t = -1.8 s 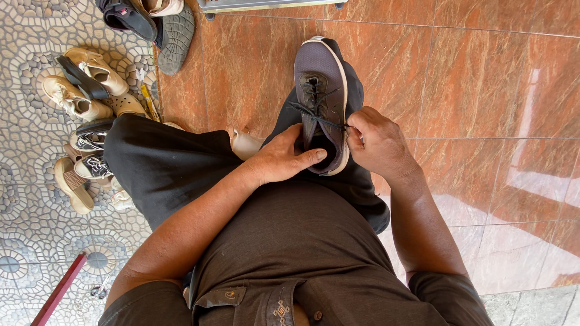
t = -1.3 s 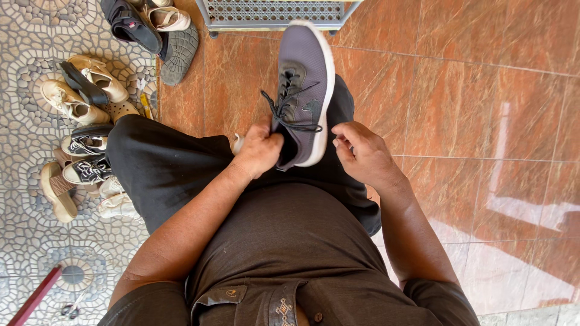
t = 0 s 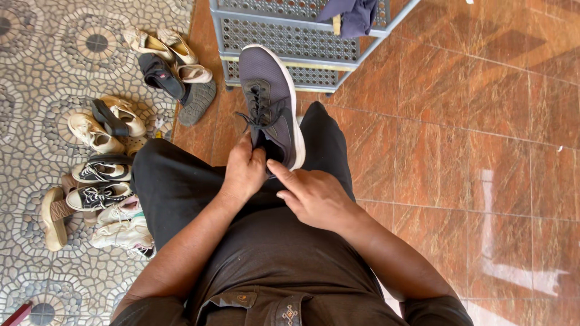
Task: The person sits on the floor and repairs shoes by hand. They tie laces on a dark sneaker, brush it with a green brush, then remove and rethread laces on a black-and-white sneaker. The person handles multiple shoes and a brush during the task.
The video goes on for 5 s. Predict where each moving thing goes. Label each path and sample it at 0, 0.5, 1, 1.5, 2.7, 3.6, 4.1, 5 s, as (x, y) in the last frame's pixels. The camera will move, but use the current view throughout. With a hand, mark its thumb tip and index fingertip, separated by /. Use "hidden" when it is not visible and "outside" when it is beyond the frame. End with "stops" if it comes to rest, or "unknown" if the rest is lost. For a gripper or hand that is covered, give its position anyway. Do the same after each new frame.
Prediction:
dark purple-gray sneaker with white sole: (270, 109) (311, 63) outside (252, 96) (236, 131) (230, 131) (165, 93) (226, 119)
green brush with wooden handle: (336, 24) (336, 24) (336, 24) (336, 24) outside (282, 110) (258, 119) (270, 127)
left hand: (257, 150)/(260, 134) (249, 166)/(251, 147) (219, 194)/(212, 195) (232, 102)/(270, 101) (222, 130)/(241, 131) (211, 132)/(236, 129) (147, 100)/(174, 93) (218, 131)/(222, 136)
right hand: (282, 194)/(274, 163) (323, 140)/(333, 129) (338, 24)/(353, 13) (272, 162)/(284, 154) (349, 8)/(354, 1) (302, 104)/(298, 107) (297, 127)/(294, 129) (273, 131)/(270, 126)

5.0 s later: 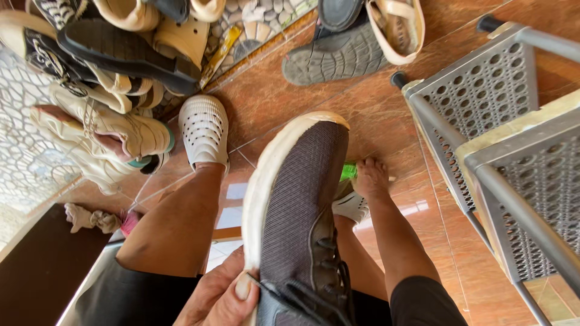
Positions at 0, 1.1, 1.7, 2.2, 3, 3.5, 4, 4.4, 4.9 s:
dark purple-gray sneaker with white sole: (295, 240) outside outside outside outside outside outside outside outside
green brush with wooden handle: (355, 172) outside hidden outside outside outside outside hidden outside
left hand: (246, 288)/(263, 240) outside outside outside outside outside outside outside outside
right hand: (353, 173)/(359, 161) outside outside outside outside outside outside outside outside

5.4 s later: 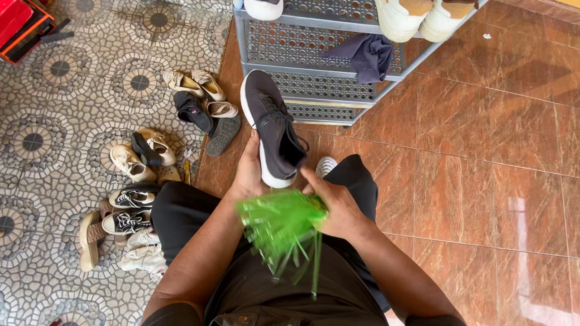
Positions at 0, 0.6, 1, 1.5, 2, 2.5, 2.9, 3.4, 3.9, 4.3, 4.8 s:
dark purple-gray sneaker with white sole: (273, 129) (302, 119) (327, 20) outside (315, 15) stops
green brush with wooden handle: (292, 219) (298, 187) (306, 82) (289, 28) (305, 143) (301, 131) (347, 55) (367, 62) stops
left hand: (255, 130)/(287, 130) (284, 142)/(311, 148) (215, 193)/(205, 181) (193, 205)/(184, 207) (197, 200)/(187, 204) (194, 192)/(185, 196) (194, 187)/(185, 196) (196, 191)/(188, 196) (179, 202)/(180, 206) (156, 191)/(135, 194) (155, 188)/(150, 188)
right hand: (304, 212)/(305, 169) (310, 187)/(322, 169) (335, 97)/(343, 75) (312, 44)/outside (308, 159)/(312, 149) (313, 140)/(308, 128) (344, 66)/(348, 41) (316, 173)/(315, 163) (325, 178)/(326, 170) (330, 173)/(332, 168) (332, 172)/(334, 167)

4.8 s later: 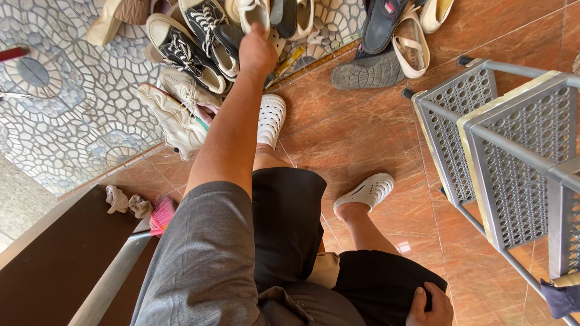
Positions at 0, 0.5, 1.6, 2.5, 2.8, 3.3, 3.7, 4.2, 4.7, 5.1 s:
black-and-white canvas sneaker: (210, 32) (212, 28) outside outside outside outside outside outside outside outside
left hand: (267, 42)/(262, 33) (227, 46)/(218, 56) outside outside outside outside outside outside outside outside
right hand: (419, 286)/(426, 282) (424, 290)/(431, 285) outside outside outside outside outside outside outside outside

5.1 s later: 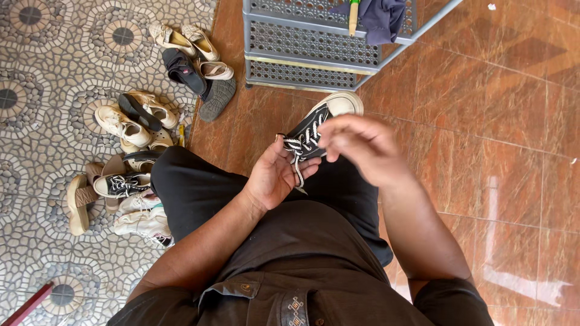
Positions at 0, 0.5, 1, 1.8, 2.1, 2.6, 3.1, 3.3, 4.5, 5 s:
black-and-white canvas sneaker: (315, 131) (317, 134) (307, 123) (320, 145) (318, 144) (308, 125) (307, 128) (301, 124) (299, 130) (299, 130)
left hand: (277, 134)/(309, 141) (268, 133)/(310, 145) (274, 133)/(296, 135) (288, 141)/(304, 149) (284, 139)/(298, 152) (292, 145)/(312, 146) (296, 147)/(315, 151) (292, 145)/(311, 149) (295, 149)/(301, 164) (294, 149)/(300, 166)
right hand: (335, 137)/(323, 130) (286, 174)/(286, 176) (309, 160)/(304, 154) (336, 125)/(331, 112) (335, 144)/(334, 133) (308, 156)/(313, 148) (327, 146)/(326, 147) (318, 152)/(319, 148) (305, 159)/(307, 159) (306, 162)/(305, 162)

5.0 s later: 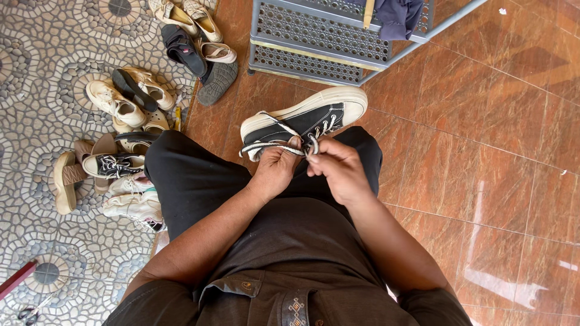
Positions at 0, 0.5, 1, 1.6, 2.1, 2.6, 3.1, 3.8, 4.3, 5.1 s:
black-and-white canvas sneaker: (304, 122) (294, 118) (295, 124) (278, 114) (308, 140) (301, 112) (295, 125) (290, 122) (296, 124) (289, 119)
left hand: (298, 142)/(303, 159) (286, 135)/(300, 146) (290, 139)/(295, 152) (280, 129)/(284, 141) (277, 132)/(292, 138) (268, 122)/(293, 125) (271, 132)/(289, 135) (268, 129)/(282, 133) (280, 133)/(292, 144) (277, 132)/(288, 141)
right hand: (310, 156)/(309, 156) (326, 164)/(323, 169) (331, 164)/(324, 152) (333, 172)/(319, 163) (428, 123)/(427, 41) (316, 147)/(311, 136) (295, 152)/(297, 151) (285, 156)/(285, 150) (291, 157)/(292, 158) (291, 149)/(296, 151)

